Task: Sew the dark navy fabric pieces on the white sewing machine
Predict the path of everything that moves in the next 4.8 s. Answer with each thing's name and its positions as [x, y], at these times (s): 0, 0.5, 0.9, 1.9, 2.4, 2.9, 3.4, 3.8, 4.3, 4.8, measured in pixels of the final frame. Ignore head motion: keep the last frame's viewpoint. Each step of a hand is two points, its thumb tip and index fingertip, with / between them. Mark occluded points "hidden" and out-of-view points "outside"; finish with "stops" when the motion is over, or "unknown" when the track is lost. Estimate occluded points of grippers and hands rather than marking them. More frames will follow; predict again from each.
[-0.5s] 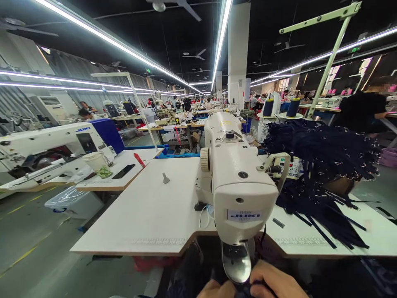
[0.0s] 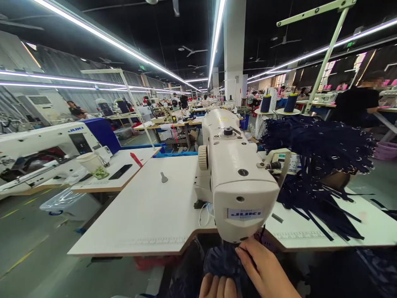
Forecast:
dark navy fabric garment: [226, 267] [232, 268] [240, 273] [251, 265] [259, 268] [238, 269] [239, 259] stops
right hand: [241, 250]/[239, 258] [241, 247]/[246, 250] [246, 235]/[249, 237] [268, 250]/[269, 252] unknown

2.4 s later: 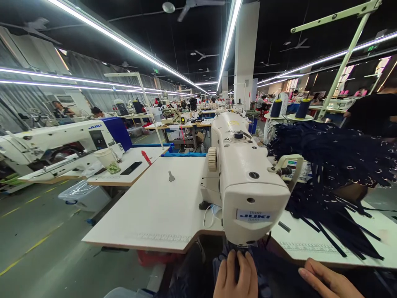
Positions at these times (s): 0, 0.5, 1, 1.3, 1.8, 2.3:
dark navy fabric garment: [264, 273] [242, 272] [243, 262] stops
left hand: [246, 267]/[250, 256] [207, 267]/[212, 247] [242, 283]/[248, 262] [239, 282]/[243, 262] [240, 271]/[246, 259] [248, 279]/[248, 259]

